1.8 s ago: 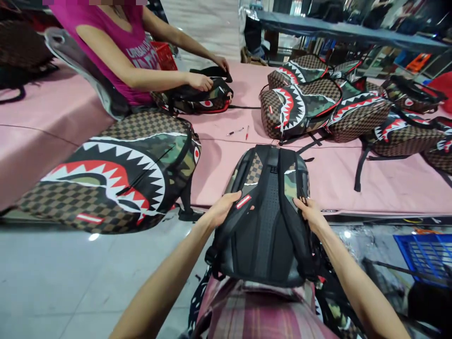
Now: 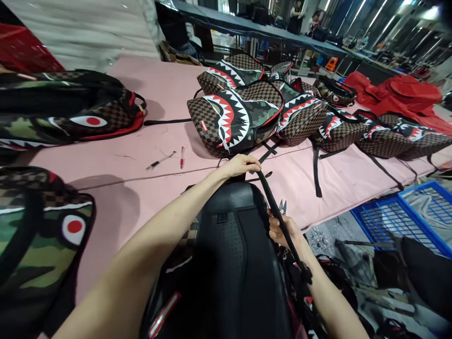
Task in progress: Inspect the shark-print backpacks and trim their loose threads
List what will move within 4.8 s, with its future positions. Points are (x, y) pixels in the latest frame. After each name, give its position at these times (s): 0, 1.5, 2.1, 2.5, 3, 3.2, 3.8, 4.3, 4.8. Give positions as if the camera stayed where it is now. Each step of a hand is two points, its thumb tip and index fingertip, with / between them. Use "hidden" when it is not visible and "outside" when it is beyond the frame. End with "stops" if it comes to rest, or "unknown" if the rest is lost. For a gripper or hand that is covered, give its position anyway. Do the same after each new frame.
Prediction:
shark-print backpack with black padded back: (226, 273) (222, 303) (223, 291) (222, 269) (220, 257) (220, 259) stops
small metal thread snips: (282, 211) (298, 226) (302, 229) (255, 186) (218, 170) (218, 171) (216, 172) (223, 165) (227, 170)
left hand: (261, 169)/(261, 171) (135, 208)/(141, 208) (142, 198)/(146, 191) (205, 178)/(204, 172) (204, 175)/(207, 178) (205, 174)/(207, 177) (204, 173)/(206, 177) (209, 178)/(212, 178) (211, 179)/(212, 182)
right hand: (272, 215)/(268, 214) (286, 226)/(278, 227) (289, 230)/(284, 228) (247, 192)/(250, 178) (219, 169)/(220, 169) (219, 170)/(220, 170) (217, 172)/(217, 171) (224, 167)/(224, 165) (226, 171)/(225, 170)

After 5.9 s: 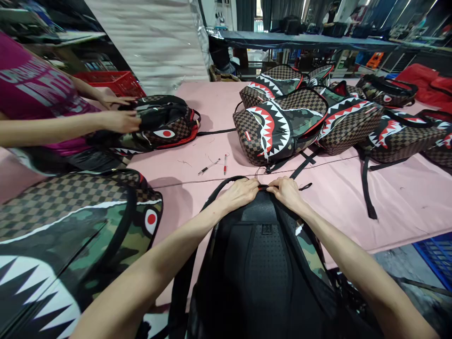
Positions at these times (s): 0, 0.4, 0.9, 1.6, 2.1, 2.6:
shark-print backpack with black padded back: (261, 275) (262, 273) (262, 273) (261, 273) (260, 272) (262, 290)
right hand: (267, 187)/(268, 186) (267, 188)/(267, 187) (266, 189)/(266, 187) (263, 189)/(263, 188) (266, 188)/(266, 189) (286, 177)/(283, 175)

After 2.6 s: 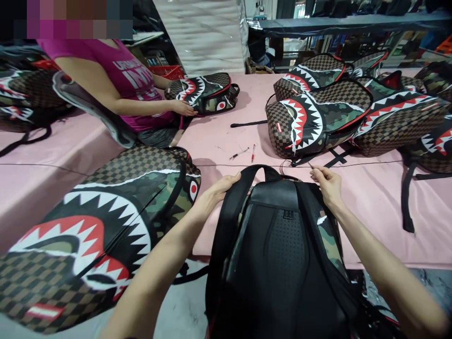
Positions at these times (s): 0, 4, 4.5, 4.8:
shark-print backpack with black padded back: (279, 264) (277, 298) (282, 299) (285, 303)
right hand: (315, 169)/(312, 167) outside outside outside

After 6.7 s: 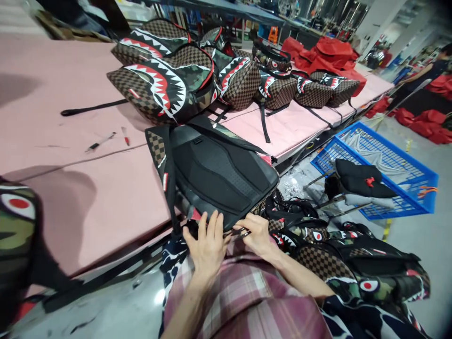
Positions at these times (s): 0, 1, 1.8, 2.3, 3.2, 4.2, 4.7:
shark-print backpack with black padded back: (215, 174) (207, 185) (208, 188) (201, 187) (198, 201) (200, 203) (205, 200)
small metal thread snips: (237, 233) (274, 191) (271, 196) (267, 196) (164, 206) (171, 197) (176, 201)
left hand: (225, 232)/(222, 214) (184, 216)/(183, 208) (181, 225)/(180, 222) (169, 215)/(171, 201) (146, 224)/(149, 210) (155, 222)/(157, 211) (160, 216)/(167, 218)
right hand: (243, 222)/(236, 225) (266, 189)/(263, 188) (263, 194)/(261, 193) (260, 197)/(259, 193) (170, 204)/(174, 204) (175, 199)/(175, 197) (182, 200)/(182, 197)

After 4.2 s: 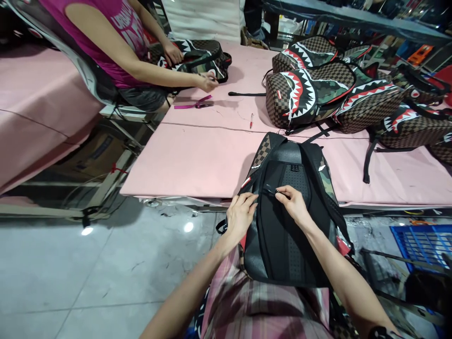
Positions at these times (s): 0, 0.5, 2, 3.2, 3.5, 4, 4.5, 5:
small metal thread snips: (272, 192) (274, 197) (267, 200) stops
right hand: (275, 196)/(274, 193) (279, 200)/(277, 197) (270, 200)/(271, 202) (269, 199)/(270, 201) (272, 200)/(272, 200) (270, 203)/(269, 205) stops

